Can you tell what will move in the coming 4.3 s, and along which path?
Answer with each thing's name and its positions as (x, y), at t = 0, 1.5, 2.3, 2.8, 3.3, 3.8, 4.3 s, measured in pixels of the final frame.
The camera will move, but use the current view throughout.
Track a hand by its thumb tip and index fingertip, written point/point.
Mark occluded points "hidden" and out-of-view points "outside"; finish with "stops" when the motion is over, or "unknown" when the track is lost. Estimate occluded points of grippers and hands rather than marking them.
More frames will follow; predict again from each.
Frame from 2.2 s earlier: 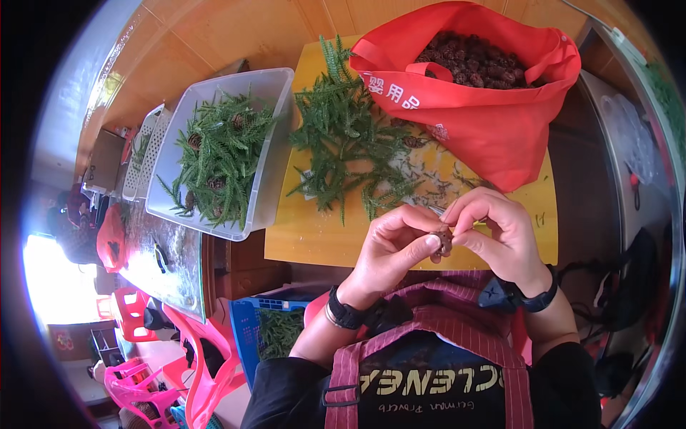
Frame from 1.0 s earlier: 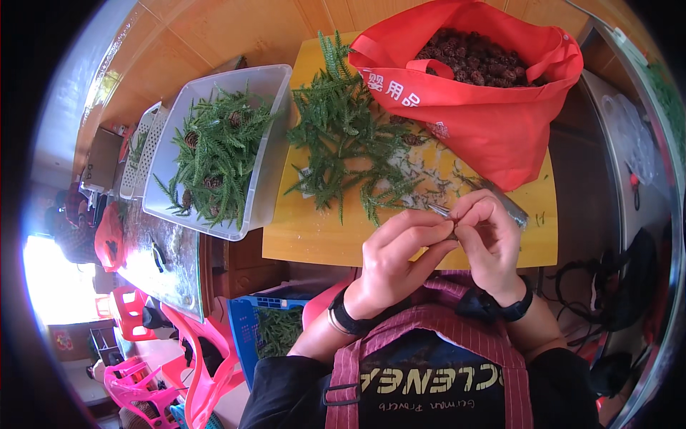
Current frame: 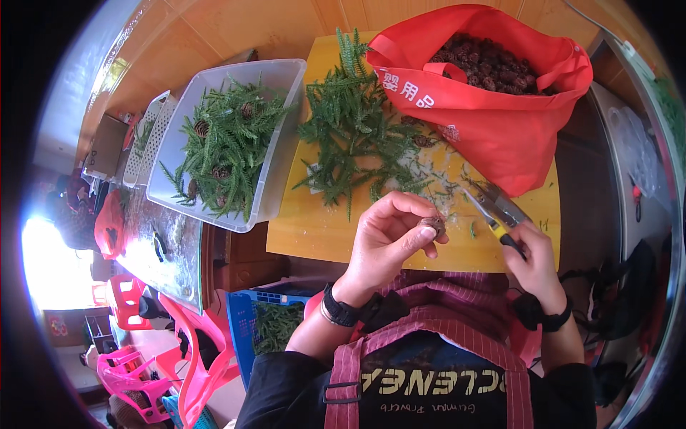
small brown pine cone: (433, 227) (441, 234) (448, 224) (449, 220) (452, 218) (457, 212) (418, 201)
yellow and black needle-nose pliers: (494, 224) (495, 250) (490, 249) (494, 246) (497, 242) (492, 240) (488, 226)
left hand: (427, 231)/(428, 215) (442, 245)/(439, 226) (446, 231)/(441, 222) (450, 231)/(446, 213) (454, 227)/(448, 206) (448, 218)/(450, 212) (410, 201)/(413, 185)
right hand: (504, 252)/(516, 248) (496, 274)/(516, 268) (487, 270)/(499, 268) (494, 266)/(500, 262) (494, 260)/(511, 263) (497, 260)/(508, 259) (495, 247)/(509, 242)

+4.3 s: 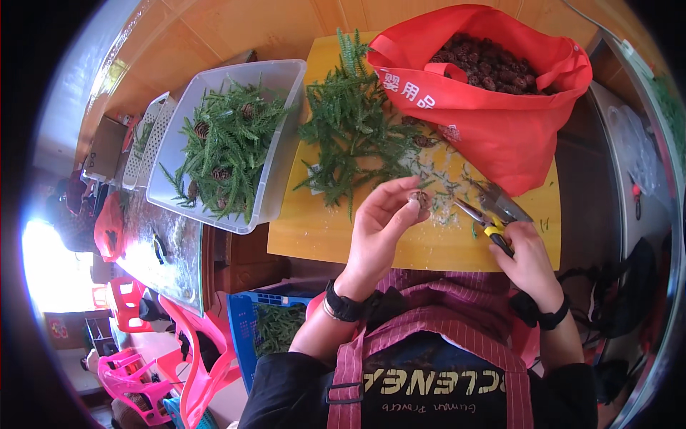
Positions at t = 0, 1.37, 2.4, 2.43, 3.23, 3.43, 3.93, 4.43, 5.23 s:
small brown pine cone: (419, 202) (447, 199) (451, 234) (448, 236) (450, 238) (450, 235) (449, 235) (449, 234) (447, 225)
yellow and black needle-nose pliers: (489, 225) hidden (477, 203) stops
green artificial pine sprig: (394, 174) (394, 174) (431, 207) (428, 208) (428, 207) (425, 205) (430, 212) (435, 219) (434, 219)
left hand: (411, 201)/(414, 185) (400, 211)/(393, 186) (433, 224)/(419, 187) (433, 224)/(418, 188) (417, 213)/(412, 195) (409, 206)/(405, 192) (415, 213)/(414, 206) (427, 226)/(426, 220) (428, 220)/(432, 217)
right hand: (496, 247)/(510, 241) (452, 196)/(445, 186) (451, 228)/(445, 228) (451, 230)/(443, 229) (450, 232)/(444, 232) (458, 226)/(451, 226) (438, 247)/(440, 225) (439, 247)/(457, 211) (447, 235)/(450, 196)

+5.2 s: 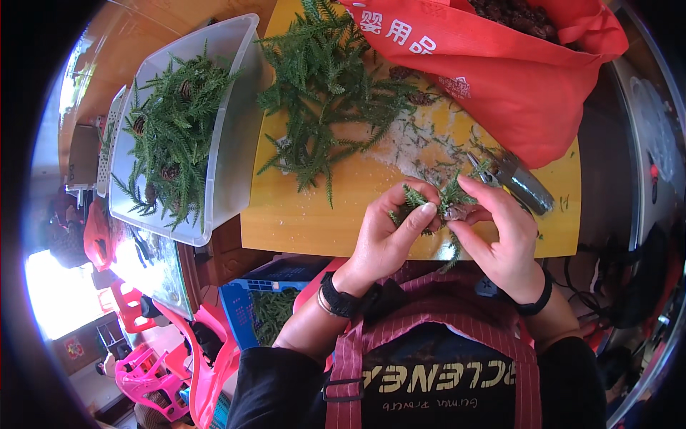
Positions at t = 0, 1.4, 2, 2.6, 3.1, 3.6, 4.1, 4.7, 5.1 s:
small brown pine cone: (456, 213) (454, 223) hidden hidden hidden hidden (450, 254) (433, 271) (426, 272)
yellow and black needle-nose pliers: (492, 186) (492, 186) (492, 186) (492, 186) (492, 186) (492, 186) (492, 186) (492, 186) (510, 216)
green artificial pine sprig: (439, 209) (439, 219) (445, 235) (434, 241) (442, 227) (442, 246) (449, 250) (445, 268) (439, 269)
left hand: (431, 208)/(436, 201) (445, 226)/(433, 212) (446, 233)/(439, 217) (449, 242)/(443, 231) (435, 234)/(446, 227) (457, 247)/(448, 232) (454, 247)/(445, 231) (430, 257)/(429, 236) (422, 251)/(428, 233)
right hand: (456, 223)/(462, 177) (456, 236)/(460, 199) (467, 227)/(466, 202) (458, 226)/(469, 216) (458, 223)/(469, 218) (465, 236)/(476, 231) (492, 240)/(498, 216) (503, 232)/(515, 211) (520, 239)/(526, 225)

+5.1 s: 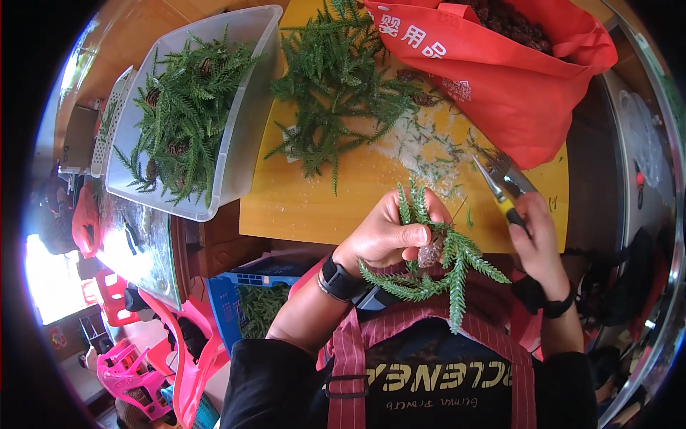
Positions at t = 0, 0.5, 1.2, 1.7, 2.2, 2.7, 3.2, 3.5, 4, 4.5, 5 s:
small brown pine cone: (430, 253) (426, 260) (428, 262) (449, 235) (437, 228) (423, 221) (446, 269) (449, 260) (446, 266) (444, 274) (448, 253)
yellow and black needle-nose pliers: (506, 203) (506, 238) (511, 240) (517, 230) (506, 229) (480, 206) (483, 219) stops
green artificial pine sprig: (443, 250) (438, 255) (439, 261) (451, 234) (449, 197) (433, 218) (457, 262) (455, 252) (460, 211) (462, 267) (458, 243)
left hand: (428, 231)/(431, 218) (427, 237)/(431, 229) (436, 242)/(431, 240) (453, 223)/(444, 204) (442, 208)/(457, 200) (419, 205)/(414, 185) (463, 255)/(456, 231) (464, 252)/(462, 230) (464, 222)/(463, 200) (460, 261)/(448, 232) (457, 241)/(446, 215)
right hand: (512, 233)/(518, 220) (519, 264)/(537, 248) (519, 258)/(537, 244) (520, 251)/(540, 245) (510, 256)/(525, 255) (494, 226)/(505, 217) (488, 259)/(490, 229) (481, 250)/(495, 228) (497, 188)/(502, 181) (488, 250)/(488, 222) (507, 218)/(507, 190)

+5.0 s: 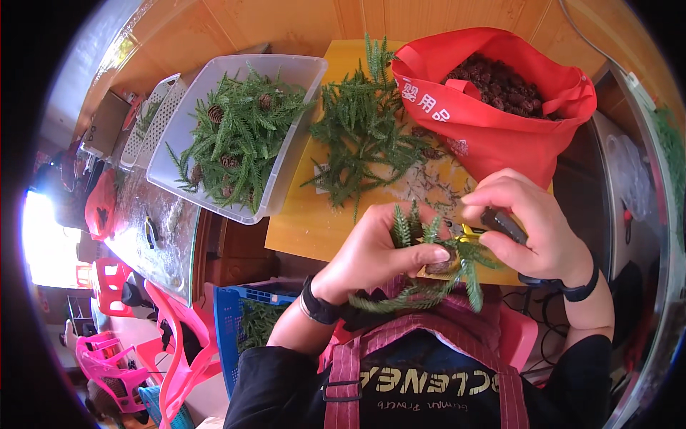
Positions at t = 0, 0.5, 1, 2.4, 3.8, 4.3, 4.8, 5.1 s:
small brown pine cone: (439, 263) (441, 269) (442, 278) hidden (436, 257) (433, 256) (431, 263) (432, 267)
yellow and black needle-nose pliers: (466, 235) (466, 235) (466, 235) (466, 235) (466, 235) (465, 233) (482, 241) (478, 242)
green artificial pine sprig: (447, 255) (451, 265) (450, 271) (447, 259) (443, 250) (442, 252) (440, 260) (441, 262)
left hand: (446, 253)/(439, 236) (451, 262)/(444, 245) (451, 262)/(450, 249) (450, 263)/(442, 248) (443, 253)/(435, 235) (435, 247)/(428, 232) (436, 247)/(433, 236) (438, 250)/(437, 240)
right hand: (482, 237)/(480, 215) (470, 256)/(474, 240) (478, 248)/(475, 233) (475, 238)/(487, 222) (483, 227)/(487, 216) (474, 256)/(481, 241) (482, 271)/(486, 263) (478, 271)/(485, 262)

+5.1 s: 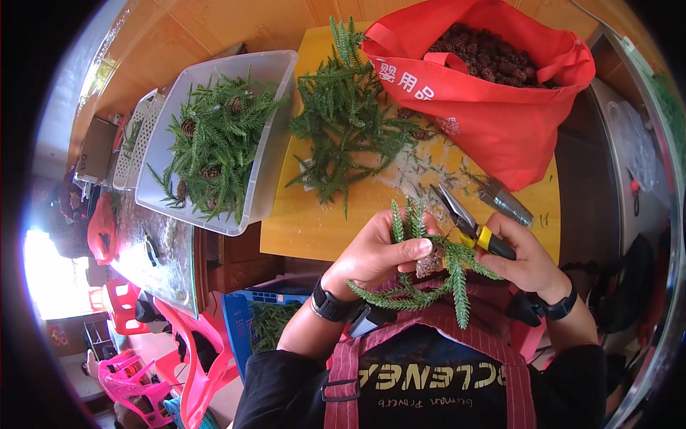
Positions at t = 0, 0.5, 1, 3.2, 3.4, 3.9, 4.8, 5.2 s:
yellow and black needle-nose pliers: (476, 233) (475, 233) (480, 237) (495, 230) (494, 226) (502, 230) (500, 236) (501, 240)
green artificial pine sprig: (437, 257) (437, 259) (437, 262) (426, 229) (429, 208) (431, 232) (429, 237) (427, 241)
left hand: (432, 246)/(432, 233) (434, 245)/(433, 236) (436, 248)/(437, 238) (430, 227)/(430, 216) (421, 231)/(436, 218) (426, 231)/(421, 218) (431, 237)/(422, 218) (434, 248)/(425, 229)
right hand: (480, 262)/(487, 250) (479, 265)/(487, 248) (478, 264)/(490, 251) (492, 250)/(507, 245) (495, 246)/(511, 242) (505, 256)/(518, 244) (508, 258)/(524, 243) (514, 264)/(529, 246)

